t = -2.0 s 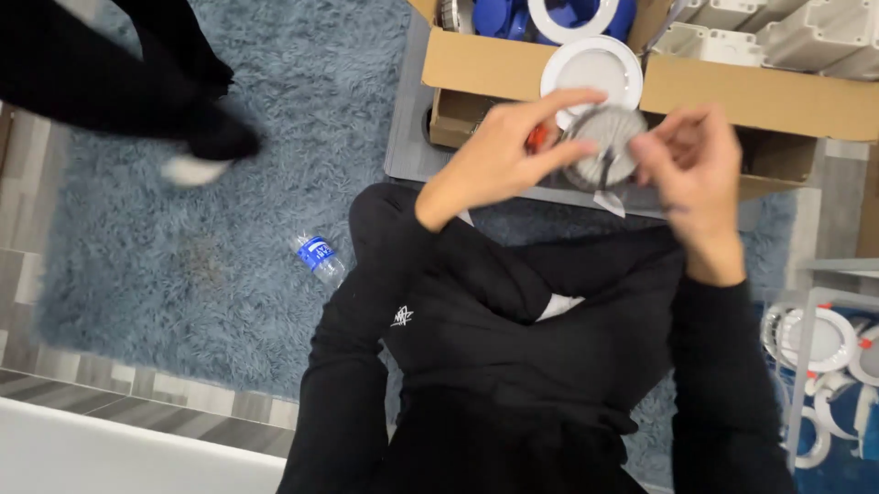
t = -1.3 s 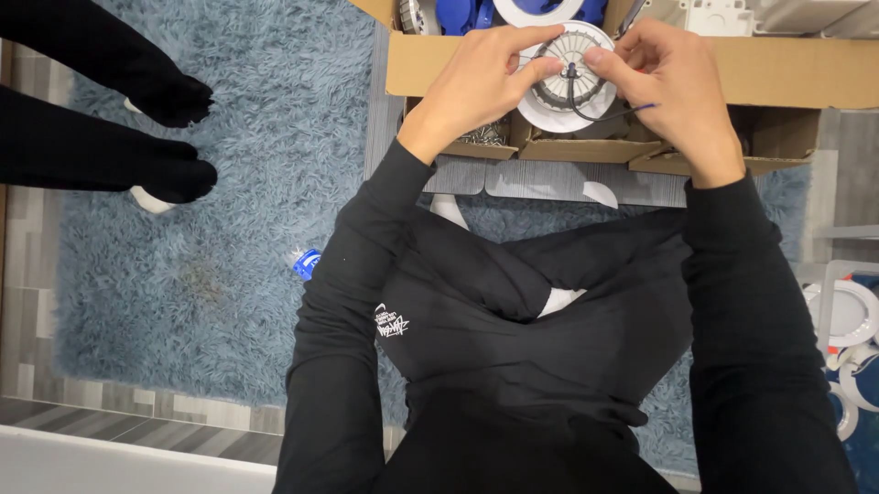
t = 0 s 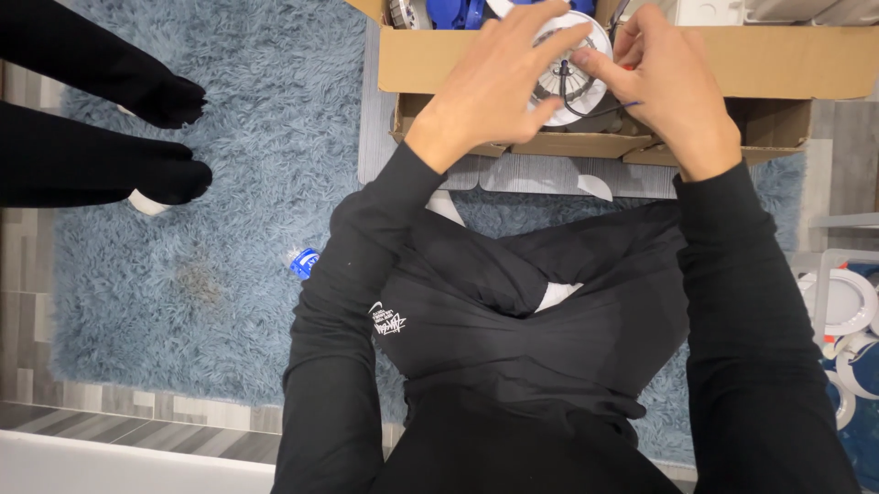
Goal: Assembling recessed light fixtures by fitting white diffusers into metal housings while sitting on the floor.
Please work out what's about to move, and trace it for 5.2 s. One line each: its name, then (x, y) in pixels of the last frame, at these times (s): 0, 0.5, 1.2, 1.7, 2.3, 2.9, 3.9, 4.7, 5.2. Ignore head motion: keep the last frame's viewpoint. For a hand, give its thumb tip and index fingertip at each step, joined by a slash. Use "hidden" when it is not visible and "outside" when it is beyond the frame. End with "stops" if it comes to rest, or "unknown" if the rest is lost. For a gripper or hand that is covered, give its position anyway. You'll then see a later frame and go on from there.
finned metal light housing with orange clips: (564, 69) (573, 72) (566, 243) (556, 259) (554, 272) (545, 257) hidden hidden hidden
white trim ring with fitted diffuser: (564, 73) (589, 75) (602, 273) (580, 270) (577, 280) (569, 257) outside outside outside
left hand: (549, 87)/(574, 24) (550, 104)/(599, 32) (575, 289)/(581, 199) (566, 297)/(571, 224) (554, 304)/(562, 238) (563, 294)/(558, 227) (592, 297)/(610, 263) (580, 299)/(592, 276) (578, 296)/(590, 272)
right hand: (578, 57)/(622, 54) (591, 61)/(640, 47) (581, 303)/(608, 163) (572, 290)/(583, 186) (552, 296)/(573, 217) (557, 274)/(565, 197) outside outside outside

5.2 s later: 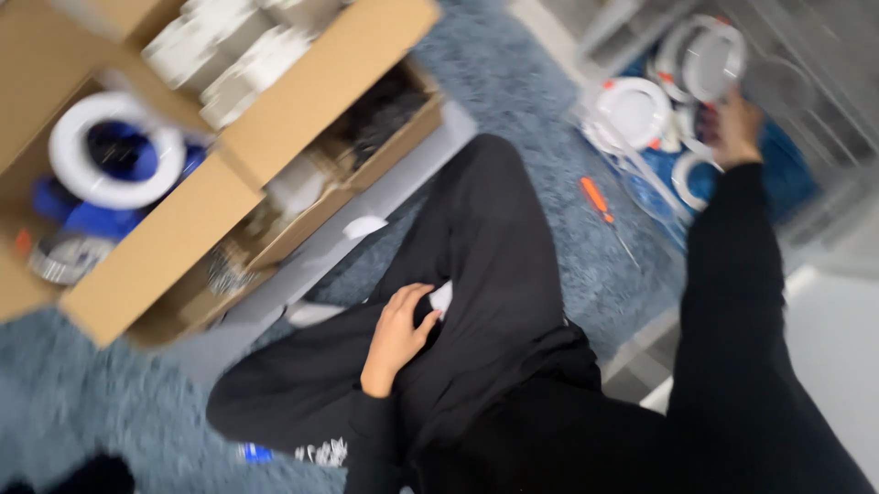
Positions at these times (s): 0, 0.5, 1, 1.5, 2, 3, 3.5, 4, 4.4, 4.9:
white trim ring: (117, 151) (117, 151) (104, 159) (60, 183) (101, 276) (152, 255) (171, 255) stops
white diffuser disc: (293, 185) (293, 185) (293, 185) (293, 185) (302, 200) (323, 237) (337, 248) (281, 284) (195, 251) (193, 242)
left hand: (434, 312)/(426, 286) (326, 336)/(309, 306) (73, 196)/(10, 188) (1, 223)/(1, 232) (67, 345)/(60, 355) (178, 307)/(167, 308) (227, 316)/(207, 315) (283, 326)/(233, 299) (229, 282)/(167, 265) (217, 272)/(165, 256)

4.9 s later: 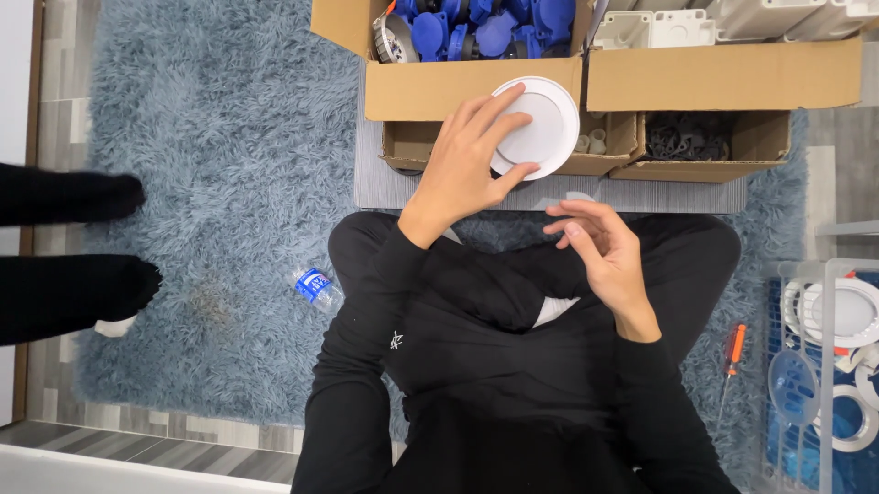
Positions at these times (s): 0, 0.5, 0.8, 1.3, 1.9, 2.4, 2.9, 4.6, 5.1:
white diffuser disc: (530, 129) (532, 126) (533, 122) (533, 122) (511, 84) (511, 84) (511, 84) hidden hidden
finned metal light housing with orange clips: (393, 38) (393, 38) (393, 38) (393, 38) (393, 38) (405, 30) outside (556, 106) (549, 84)
left hand: (530, 166)/(525, 123) (531, 150)/(524, 119) (533, 142)/(524, 115) (542, 157)/(520, 106) (488, 64)/(473, 15) (371, 43)/(390, 27) (379, 4)/outside (558, 102)/(559, 63) (533, 85)/(531, 48)
right hand: (569, 231)/(565, 204) (564, 235)/(558, 211) (562, 237)/(555, 213) (555, 240)/(544, 225) (560, 267)/(551, 258) stops

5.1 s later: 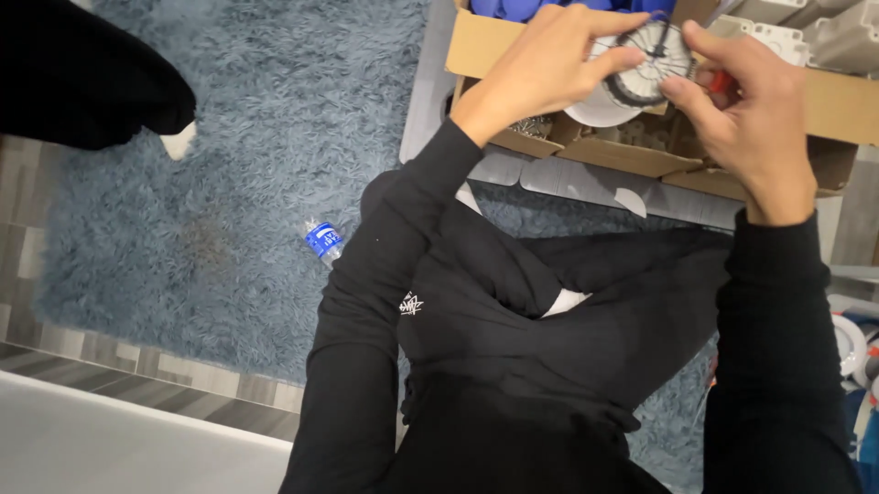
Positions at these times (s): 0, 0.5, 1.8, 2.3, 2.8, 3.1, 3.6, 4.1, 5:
white trim ring: (602, 91) (602, 91) (594, 97) (634, 129) (668, 240) (659, 252) (660, 259) (629, 299) (593, 326)
finned metal light housing with orange clips: (648, 62) (623, 65) (604, 70) (635, 89) (647, 203) (640, 223) (643, 234) (617, 261) (574, 302)
left hand: (634, 59)/(642, 17) (607, 66)/(615, 31) (586, 99)/(629, 11) (635, 111)/(646, 56) (645, 257)/(662, 187) (637, 272)/(649, 193) (639, 283)/(650, 193) (632, 275)/(647, 211) (582, 310)/(600, 256)
right hand: (669, 84)/(690, 32) (641, 87)/(659, 42) (608, 89)/(622, 51) unknown

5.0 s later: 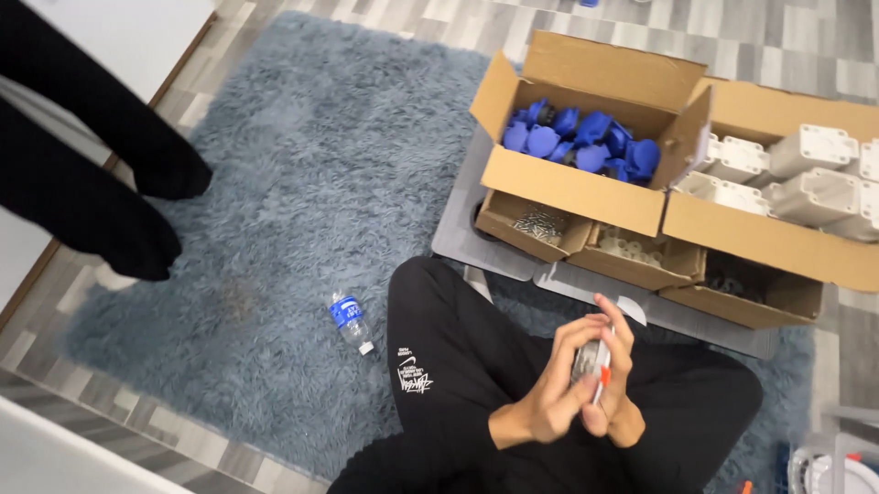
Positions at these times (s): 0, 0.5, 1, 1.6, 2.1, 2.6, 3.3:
white trim ring: (600, 372) (631, 365) (719, 428) outside outside outside outside
white diffuser disc: hidden hidden (722, 431) outside outside outside outside
finned metal light housing with orange clips: (586, 366) (607, 364) (675, 412) hidden hidden hidden hidden
left hand: (594, 377)/(606, 331) (616, 385)/(627, 330) (704, 446)/(730, 410) (634, 388)/(653, 373) (608, 397)/(616, 384) (597, 297)/(604, 282) unknown
right hand: (587, 393)/(601, 322) (637, 392)/(633, 325) (692, 428)/(684, 411) outside outside (862, 461)/outside (708, 384)/(730, 376)

